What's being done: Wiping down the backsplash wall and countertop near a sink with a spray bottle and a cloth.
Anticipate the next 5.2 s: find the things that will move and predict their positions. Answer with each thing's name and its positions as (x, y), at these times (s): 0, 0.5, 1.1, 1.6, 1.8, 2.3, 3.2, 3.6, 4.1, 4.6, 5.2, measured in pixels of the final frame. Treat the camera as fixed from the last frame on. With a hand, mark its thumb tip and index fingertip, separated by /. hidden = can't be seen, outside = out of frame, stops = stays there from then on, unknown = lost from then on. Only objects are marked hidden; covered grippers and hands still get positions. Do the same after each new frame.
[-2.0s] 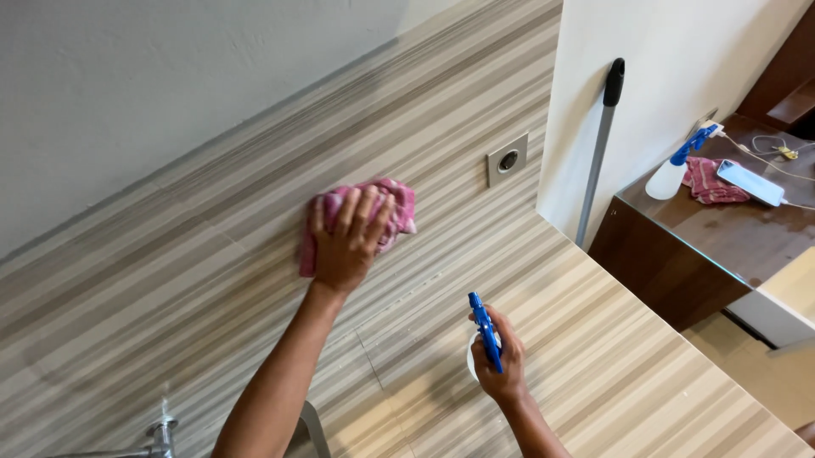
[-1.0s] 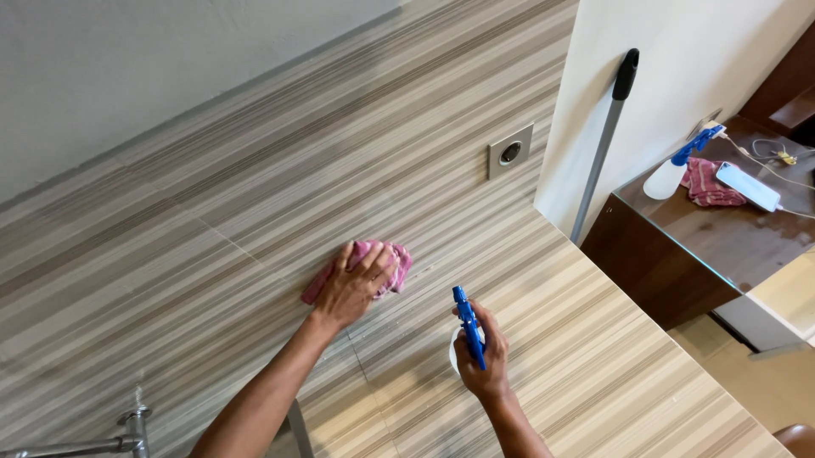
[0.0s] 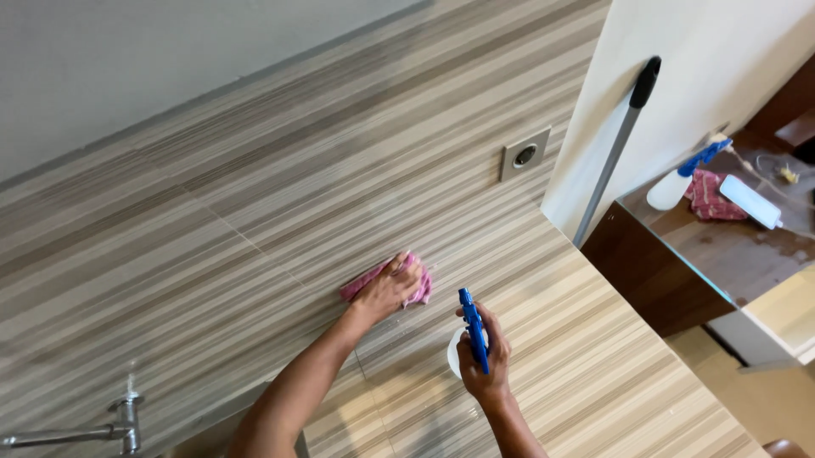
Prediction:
pink checked cloth: (391, 280) (245, 267) (189, 321) outside outside outside (318, 116) (338, 180) (350, 219) (379, 215) (406, 225)
white spray bottle with blue trigger: (470, 338) (461, 350) (473, 406) outside outside outside (540, 357) (522, 350) (519, 354) stops
left hand: (391, 285)/(423, 270) (275, 280)/(286, 257) (231, 335)/(191, 306) outside outside outside (358, 133)/(352, 92) (374, 184)/(389, 161) (369, 222)/(384, 199) (396, 219)/(417, 203) (421, 230)/(440, 214)
right hand: (469, 336)/(473, 303) (461, 346)/(466, 311) (470, 395)/(479, 356) (570, 457)/(578, 434) outside/(649, 443) (705, 435)/(700, 422) (525, 344)/(540, 320) (512, 339)/(525, 317) (517, 348)/(516, 319) (512, 352)/(513, 321) (510, 350)/(515, 317)

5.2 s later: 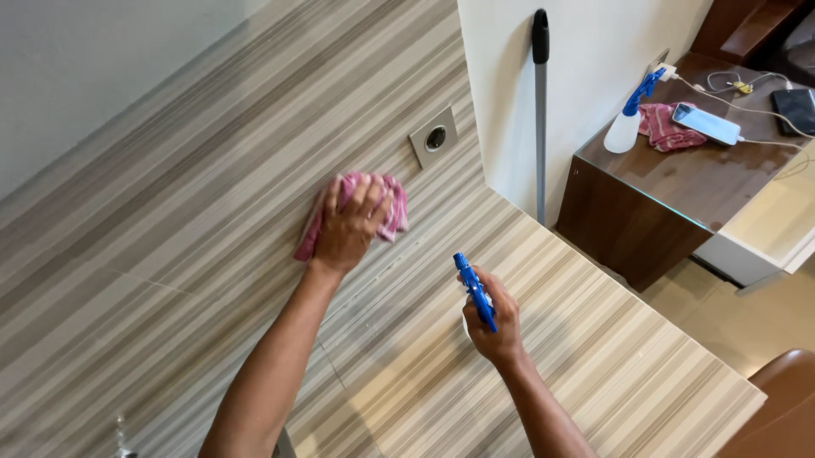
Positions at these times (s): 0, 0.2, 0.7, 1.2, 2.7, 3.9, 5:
pink checked cloth: (355, 211) (340, 232) (386, 247) (393, 252) (269, 219) (328, 98) (368, 171)
white spray bottle with blue trigger: (478, 302) (481, 298) (478, 295) (478, 297) (455, 241) (513, 266) (514, 261)
left hand: (372, 212)/(384, 193) (362, 234)/(377, 214) (405, 252)/(416, 230) (407, 260)/(420, 236) (286, 220)/(301, 193) (366, 103)/(356, 67) (384, 176)/(394, 152)
right hand: (474, 302)/(470, 269) (477, 299)/(473, 266) (476, 300)/(473, 266) (475, 303)/(473, 267) (430, 217)/(439, 196) (496, 254)/(508, 232) (510, 264)/(515, 232)

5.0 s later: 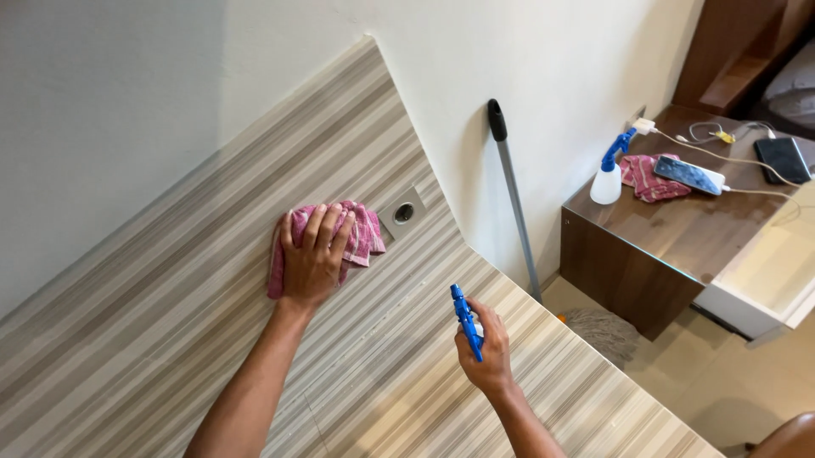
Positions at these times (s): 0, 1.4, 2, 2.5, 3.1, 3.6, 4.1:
pink checked cloth: (329, 240) (305, 186) (266, 204) (244, 223) (257, 211) (304, 153) (358, 159)
white spray bottle with blue trigger: (469, 328) (464, 331) (457, 321) (463, 297) (498, 345) (511, 336) (513, 329)
left hand: (345, 244)/(353, 223) (332, 187)/(322, 158) (284, 204)/(283, 178) (253, 214)/(258, 191) (267, 201)/(273, 182) (340, 140)/(323, 114) (385, 158)/(385, 129)
right hand: (465, 330)/(469, 300) (461, 332)/(464, 301) (455, 316)/(448, 283) (458, 284)/(453, 259) (487, 326)/(489, 319) (508, 335)/(506, 301) (510, 330)/(510, 297)

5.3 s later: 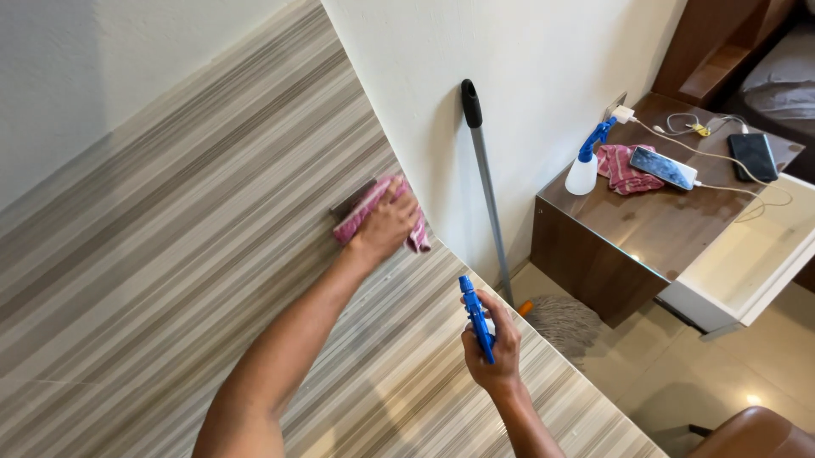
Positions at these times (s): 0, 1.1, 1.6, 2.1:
pink checked cloth: (383, 214) (389, 274) (311, 367) outside
white spray bottle with blue trigger: (479, 326) (474, 323) (470, 363) outside
left hand: (403, 221)/(417, 208) (401, 279)/(410, 256) (320, 369)/(312, 337) outside
right hand: (473, 326)/(475, 292) (470, 324)/(470, 290) (467, 365)/(464, 328) outside

